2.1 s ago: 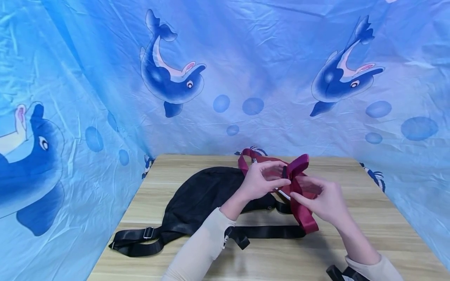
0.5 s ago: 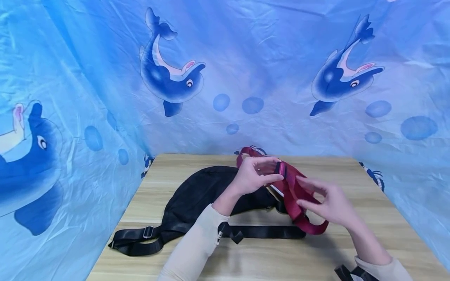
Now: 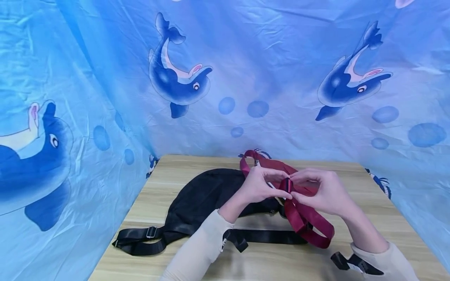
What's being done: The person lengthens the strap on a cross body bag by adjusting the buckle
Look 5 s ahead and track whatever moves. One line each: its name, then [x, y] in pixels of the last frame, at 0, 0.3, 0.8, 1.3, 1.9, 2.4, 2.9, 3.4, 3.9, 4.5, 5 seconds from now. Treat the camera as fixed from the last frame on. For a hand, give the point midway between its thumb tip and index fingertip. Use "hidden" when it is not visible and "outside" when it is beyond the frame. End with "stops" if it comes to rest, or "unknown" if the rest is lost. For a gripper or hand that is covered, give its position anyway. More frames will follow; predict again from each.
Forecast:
red cross body bag: [292, 187] [291, 185] [282, 180] [289, 184] [293, 184] [297, 184] [298, 184] [297, 185] [291, 183] stops
left hand: [288, 188] [286, 189] [284, 187] [292, 191] [291, 189] [291, 185] [292, 188] [290, 184] [284, 172] [282, 168] [281, 167]
right hand: [288, 190] [287, 191] [287, 189] [296, 194] [300, 188] [295, 182] [299, 176] [306, 169] [288, 187] [288, 197] [290, 198]

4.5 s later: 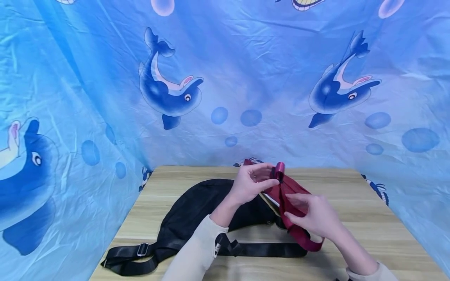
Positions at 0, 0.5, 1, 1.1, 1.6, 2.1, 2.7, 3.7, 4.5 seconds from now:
left hand: [276, 178] [274, 176] [278, 184] [280, 186] [284, 194] [284, 190] [282, 190] [279, 183] [277, 180]
right hand: [283, 206] [285, 208] [288, 190] [286, 189] [287, 197] [287, 188] [289, 181] [282, 200] [284, 200]

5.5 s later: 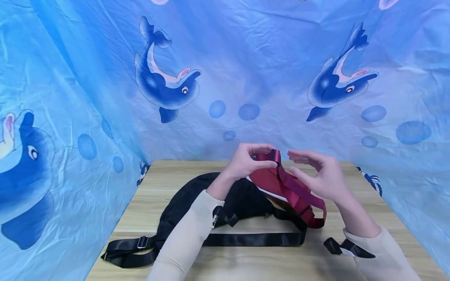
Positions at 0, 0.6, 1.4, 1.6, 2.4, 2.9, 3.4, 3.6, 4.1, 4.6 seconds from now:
red cross body bag: [278, 183] [284, 190] [288, 190] [289, 191] [287, 188] [284, 185] [282, 185] [282, 186] [282, 185] hidden
left hand: [274, 159] [281, 177] [285, 173] [287, 174] [289, 164] [284, 160] [283, 161] stops
right hand: [287, 167] [284, 178] [299, 159] [296, 163] [305, 149] [307, 144] [289, 168] [283, 180] [282, 182] unknown

